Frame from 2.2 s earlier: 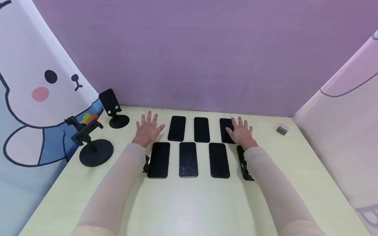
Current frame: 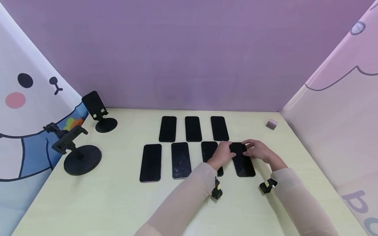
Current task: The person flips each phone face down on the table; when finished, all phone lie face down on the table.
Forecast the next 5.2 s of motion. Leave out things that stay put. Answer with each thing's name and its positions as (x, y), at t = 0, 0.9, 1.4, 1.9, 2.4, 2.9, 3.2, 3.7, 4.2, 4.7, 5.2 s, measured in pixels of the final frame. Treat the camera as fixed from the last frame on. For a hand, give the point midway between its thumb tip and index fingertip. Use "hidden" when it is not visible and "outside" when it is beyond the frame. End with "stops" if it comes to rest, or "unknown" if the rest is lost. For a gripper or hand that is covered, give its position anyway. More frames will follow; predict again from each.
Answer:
left hand: (233, 148) (233, 148) (235, 148) (240, 144) (240, 140) (236, 140) (235, 142) (233, 146) (233, 147) (228, 145) (206, 142)
right hand: (242, 149) (243, 146) (243, 142) (243, 139) (241, 141) (238, 146) (239, 147) (240, 148) (239, 149) (238, 146) (219, 145)

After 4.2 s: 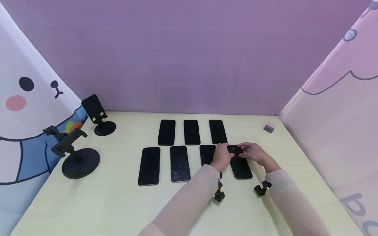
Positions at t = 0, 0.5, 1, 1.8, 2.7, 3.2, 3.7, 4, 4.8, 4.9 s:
black phone: (207, 157) (207, 157) (207, 157) (212, 163) (213, 161) (215, 160) (215, 160) (214, 158) (211, 161) (210, 162)
left hand: (231, 150) (226, 148) (204, 144) (203, 152) (205, 151) (211, 148) (211, 143) (209, 141) (203, 147) (203, 148)
right hand: (237, 152) (236, 149) (217, 148) (211, 151) (214, 146) (215, 142) (213, 142) (210, 144) (210, 150) (210, 150)

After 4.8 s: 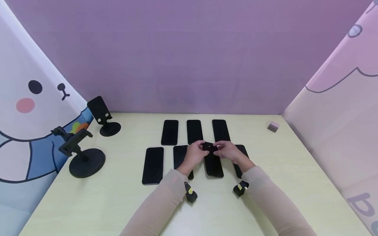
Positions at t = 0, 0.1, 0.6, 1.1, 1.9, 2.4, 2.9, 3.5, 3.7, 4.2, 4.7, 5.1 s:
left hand: (206, 147) (206, 148) (205, 150) (197, 148) (176, 151) (177, 150) (180, 149) (184, 142) (184, 142) (181, 142) (178, 147) (177, 149)
right hand: (212, 149) (212, 150) (213, 151) (207, 148) (183, 152) (185, 149) (187, 145) (186, 143) (185, 143) (183, 148) (184, 151) (184, 151)

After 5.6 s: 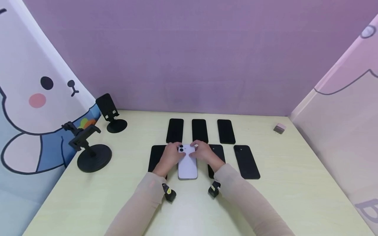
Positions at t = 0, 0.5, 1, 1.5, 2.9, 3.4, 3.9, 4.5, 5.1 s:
left hand: (181, 149) (160, 144) (152, 151) (152, 152) (157, 141) (153, 146) (151, 151) (155, 141) (169, 136)
right hand: (189, 151) (174, 147) (162, 152) (162, 152) (159, 144) (160, 149) (159, 152) (166, 142) (176, 136)

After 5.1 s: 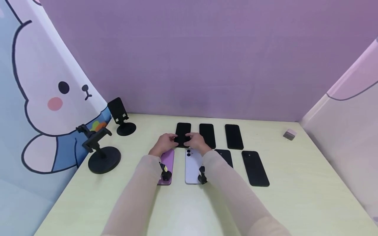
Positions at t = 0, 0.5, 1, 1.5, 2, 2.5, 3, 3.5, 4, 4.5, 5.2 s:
left hand: (176, 140) (176, 140) (177, 139) (181, 136) (181, 132) (178, 132) (176, 136) (174, 139) (179, 135) (200, 139) (202, 141)
right hand: (184, 139) (183, 140) (185, 135) (184, 132) (183, 133) (182, 136) (183, 139) (182, 140) (191, 138) (209, 139) (209, 140)

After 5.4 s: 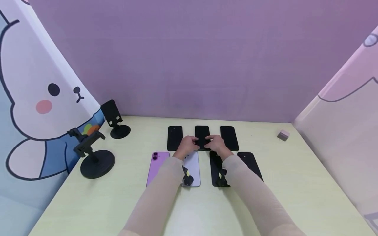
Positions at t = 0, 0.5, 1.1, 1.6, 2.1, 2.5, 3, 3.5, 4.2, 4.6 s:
left hand: (198, 143) (198, 143) (200, 142) (202, 140) (204, 138) (204, 135) (201, 133) (197, 137) (195, 141) (196, 142)
right hand: (204, 142) (205, 141) (206, 138) (207, 134) (207, 134) (206, 135) (204, 137) (203, 141) stops

